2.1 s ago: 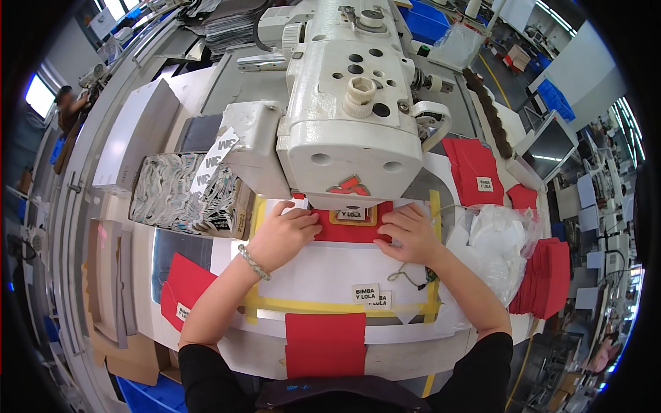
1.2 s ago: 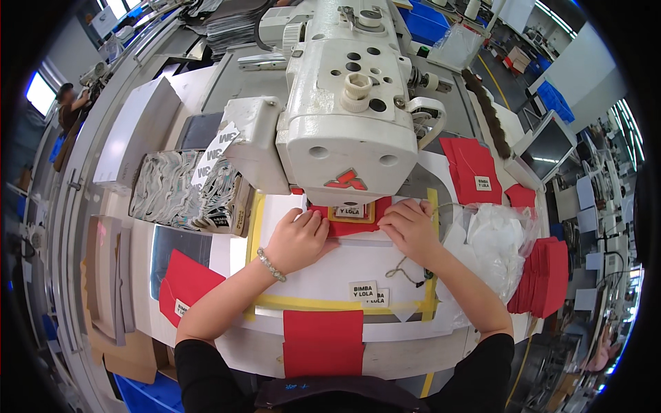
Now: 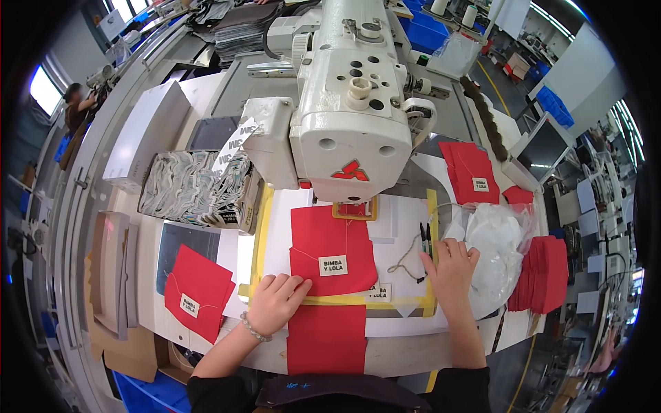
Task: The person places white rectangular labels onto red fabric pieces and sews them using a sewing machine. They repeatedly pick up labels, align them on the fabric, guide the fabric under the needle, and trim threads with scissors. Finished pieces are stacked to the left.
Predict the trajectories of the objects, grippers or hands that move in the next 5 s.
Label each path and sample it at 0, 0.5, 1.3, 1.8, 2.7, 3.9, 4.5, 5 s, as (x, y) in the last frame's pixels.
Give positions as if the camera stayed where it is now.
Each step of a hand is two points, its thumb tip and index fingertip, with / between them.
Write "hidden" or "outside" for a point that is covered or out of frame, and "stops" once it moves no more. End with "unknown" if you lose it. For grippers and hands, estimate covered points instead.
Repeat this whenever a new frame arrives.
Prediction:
red fabric piece with sewn label: (330, 251) (316, 257) (288, 271) (251, 230) (201, 265) stops
black thread snips: (427, 244) (435, 239) (337, 236) (391, 240) (434, 261) stops
thin white backing piece: hidden hidden hidden hidden (405, 307) (363, 225) (360, 226) (357, 220)
left hand: (297, 295)/(306, 283) (294, 297)/(303, 293) (292, 319)/(303, 313) (216, 228)/(216, 225) (230, 276)/(218, 264) (346, 241)/(350, 239) (343, 254)/(357, 235) (339, 266)/(353, 232)
right hand: (423, 257)/(435, 245) (440, 252)/(441, 237) (355, 240)/(339, 227) (387, 242)/(386, 222) (405, 301)/(410, 293) (369, 239)/(371, 236) (366, 260)/(366, 238) (355, 265)/(361, 232)

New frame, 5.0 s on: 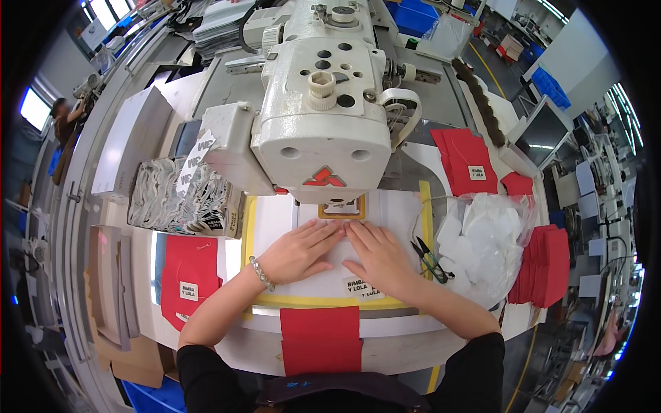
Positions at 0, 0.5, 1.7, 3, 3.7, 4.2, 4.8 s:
red fabric piece: (320, 339) (320, 339) (320, 339) (325, 339) (332, 325) (411, 230) (404, 227)
white BIMBA Y LOLA label: (356, 286) (356, 286) (356, 286) (388, 281) stops
thin white backing piece: (344, 221) (342, 207) stops
left hand: (330, 267)/(342, 231) (333, 268)/(336, 221) (346, 260)/(336, 205) (332, 314)/(333, 311) (342, 337)/(349, 336) (380, 289)/(382, 266) (362, 262)/(372, 251)
right hand: (347, 265)/(351, 230) (346, 263)/(352, 226) (346, 261)/(351, 223) (393, 296)/(388, 287) (369, 346)/(350, 346) (422, 260)/(433, 223) (415, 260)/(429, 214)

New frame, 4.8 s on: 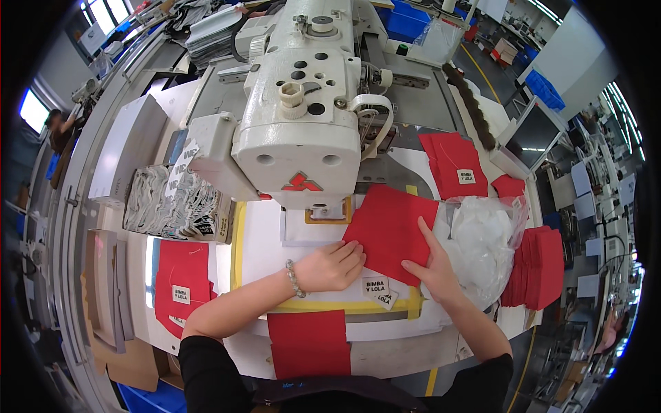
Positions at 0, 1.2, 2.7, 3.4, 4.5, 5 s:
red fabric piece: (391, 231) (335, 221) (326, 222) stops
left hand: (350, 267)/(360, 256) (307, 246)/(314, 234) (292, 247)/(287, 237) (289, 246)/(290, 235) (287, 248)/(289, 239) (297, 263)/(302, 251)
right hand: (403, 265)/(418, 218) (374, 258)/(363, 231) (376, 246)/(365, 235) (382, 250)/(368, 240) (383, 252)/(368, 242) (386, 293)/(388, 279)

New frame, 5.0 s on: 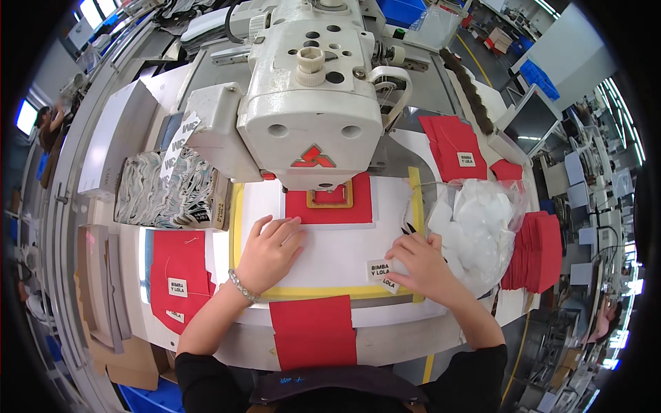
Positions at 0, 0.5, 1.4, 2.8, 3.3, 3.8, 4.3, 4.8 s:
white BIMBA Y LOLA label: (379, 271) (381, 270) (379, 250) (334, 195) (333, 194) (330, 195) stops
left hand: (297, 248)/(303, 235) (350, 283)/(359, 261) (371, 263)/(374, 260) (336, 247)/(330, 204) (341, 238)/(330, 196) (331, 250)/(328, 218) (322, 249)/(322, 226) (322, 248)/(320, 231)
right hand: (390, 276)/(391, 262) (389, 271)/(387, 262) (382, 256)/(382, 246) (338, 184)/(338, 180) (336, 187)/(336, 180) (351, 202)/(348, 194) (342, 212)/(335, 202) (346, 213)/(327, 200)

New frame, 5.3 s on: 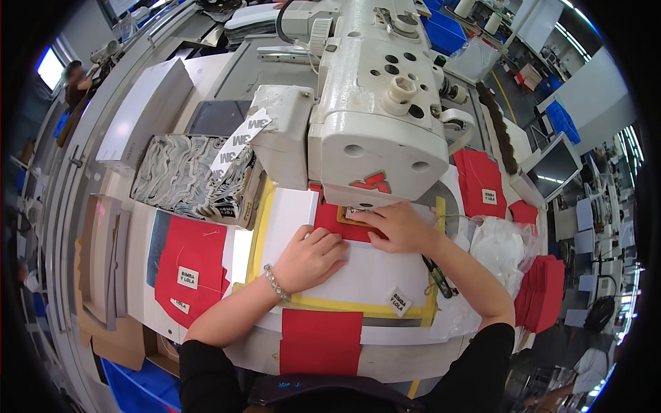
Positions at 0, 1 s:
left hand: (341, 262)/(344, 248) (336, 238)/(334, 200)

